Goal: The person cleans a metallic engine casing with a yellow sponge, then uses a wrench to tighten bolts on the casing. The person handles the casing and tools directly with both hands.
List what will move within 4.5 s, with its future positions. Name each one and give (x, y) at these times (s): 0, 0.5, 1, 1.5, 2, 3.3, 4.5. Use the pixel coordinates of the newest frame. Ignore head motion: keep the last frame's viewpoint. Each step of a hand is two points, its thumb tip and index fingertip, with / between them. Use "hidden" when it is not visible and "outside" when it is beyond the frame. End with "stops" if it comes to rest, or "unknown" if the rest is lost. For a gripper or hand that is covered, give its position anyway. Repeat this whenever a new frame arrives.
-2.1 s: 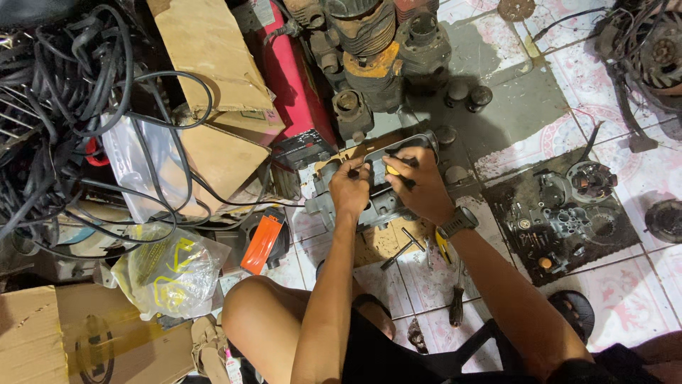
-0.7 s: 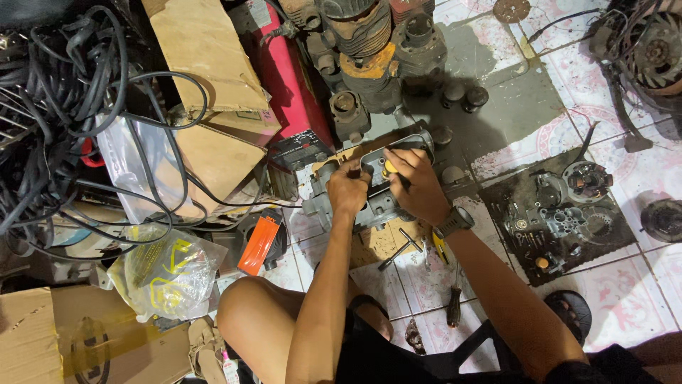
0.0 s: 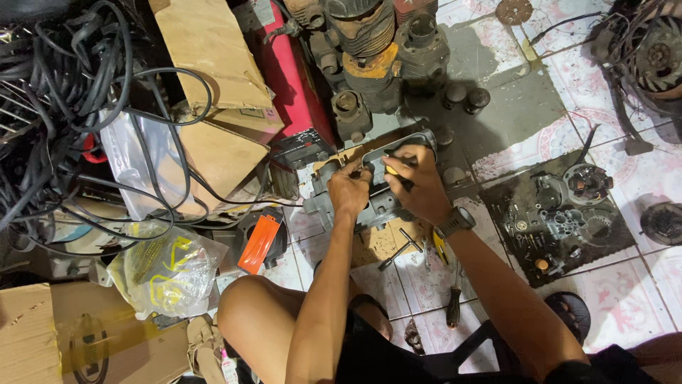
grey metal tray-shaped casing: (397, 158) (399, 158) (399, 157) (401, 160) (404, 146) (465, 224) (495, 249)
stubby yellow and black screwdriver: (391, 169) (391, 168) (391, 166) (396, 167) (437, 157) (483, 279) hidden
left hand: (366, 173)/(363, 164) (367, 172)/(366, 162) (368, 170)/(365, 159) (367, 166)/(364, 154) (366, 154)/(366, 139) (416, 231)/(423, 219) (477, 272)/(463, 246)
right hand: (388, 174)/(382, 155) (391, 173)/(381, 154) (393, 172)/(385, 151) (394, 174)/(382, 156) (420, 151)/(426, 128) (497, 242)/(487, 216) (478, 258)/(480, 264)

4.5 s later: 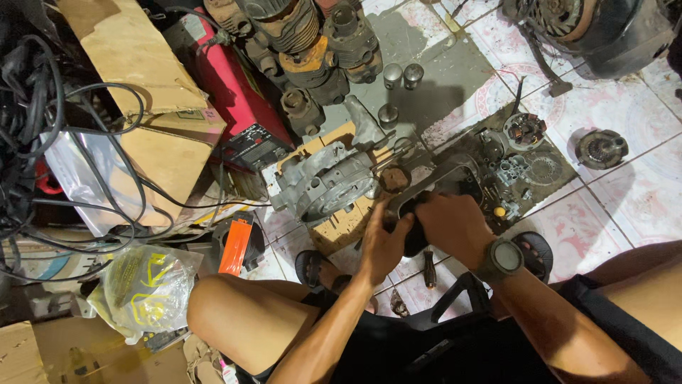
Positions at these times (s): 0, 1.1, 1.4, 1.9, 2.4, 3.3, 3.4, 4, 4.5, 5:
grey metal tray-shaped casing: (432, 195) (472, 170) (484, 166) (475, 152) (462, 160) (489, 103) (492, 99) (489, 97) (489, 99) (489, 91)
left hand: (416, 216)/(404, 199) (436, 179)/(433, 179) (454, 173)/(452, 174) (450, 158)/(450, 163) (434, 168)/(438, 176) (472, 108)/(456, 116) (472, 107)/(456, 113) (474, 97)/(461, 105) (472, 117)/(463, 112) (454, 160)/(451, 160)
right hand: (422, 208)/(426, 214) (545, 178)/(548, 181) (545, 195)/(543, 196) (498, 191)/(497, 191) (487, 172)/(487, 173) (530, 137)/(526, 137) (528, 131)/(526, 130) (505, 113)/(505, 114) (528, 124)/(541, 114) (474, 175)/(474, 160)

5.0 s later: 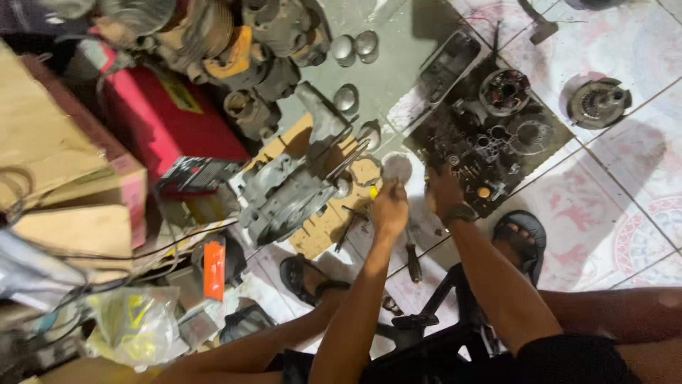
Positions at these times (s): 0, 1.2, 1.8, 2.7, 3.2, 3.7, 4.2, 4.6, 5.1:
small steel wrench: hidden hidden hidden hidden hidden (388, 189) (368, 177) (365, 177) (370, 180)
left hand: (399, 183)/(398, 181) (302, 254)/(308, 251) (273, 224)/(266, 221) (269, 199)/(270, 206) (275, 196)/(272, 202) (288, 195)/(282, 197) (325, 198)/(316, 196) (350, 187)/(342, 178) (354, 188)/(347, 182)
right hand: (430, 185)/(427, 170) (383, 203)/(385, 195) (396, 210)/(393, 208) (408, 236)/(411, 233) (403, 244)/(414, 240) (394, 195)/(394, 192) (374, 185)/(376, 178) (368, 176)/(379, 177) (376, 187)/(382, 191)

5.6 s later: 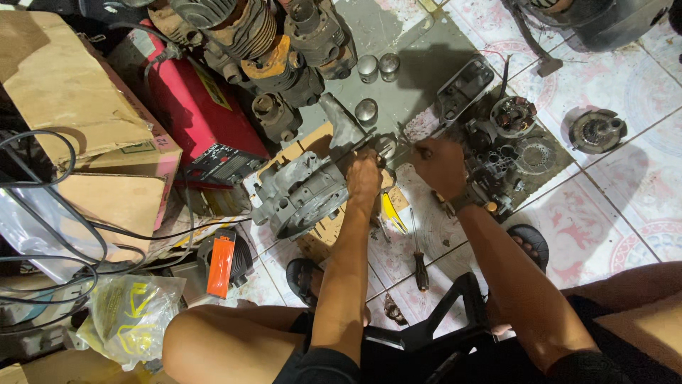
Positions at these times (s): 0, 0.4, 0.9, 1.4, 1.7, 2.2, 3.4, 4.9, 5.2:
small steel wrench: (411, 146) (403, 156) (389, 156) (391, 158) (393, 161) (395, 160) (387, 153) (382, 144) (392, 149)
right hand: (416, 147)/(414, 149) (404, 164)/(410, 164) (394, 158)/(403, 169) (393, 165)/(401, 171) (394, 168)/(399, 167) (400, 172)/(402, 170) (394, 142)/(398, 155) (390, 139)/(394, 145) (400, 151)/(406, 163)

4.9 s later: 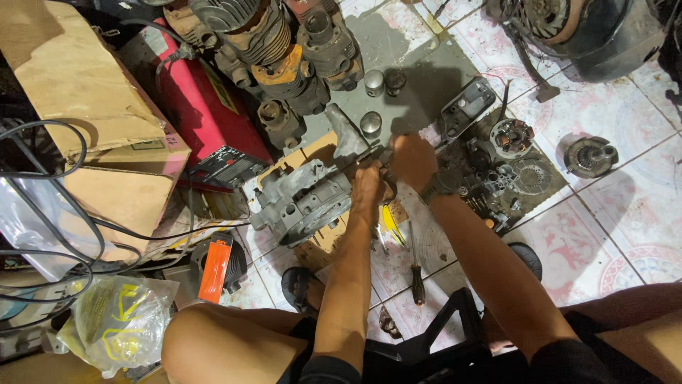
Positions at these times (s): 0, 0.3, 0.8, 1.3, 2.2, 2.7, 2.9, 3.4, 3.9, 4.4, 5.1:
small steel wrench: (391, 155) (401, 160) (400, 174) (409, 164) (400, 167) (416, 169) (412, 162) (400, 166) (405, 172) (400, 157) (399, 167)
right hand: (399, 151)/(402, 157) (409, 163)/(415, 175) (408, 182)/(411, 192) (416, 164)/(419, 174) (405, 174)/(414, 186) (425, 174)/(423, 170) (416, 166)/(410, 164) (407, 166)/(414, 175) (415, 185)/(419, 190) (411, 153)/(415, 162) (406, 174)/(410, 184)

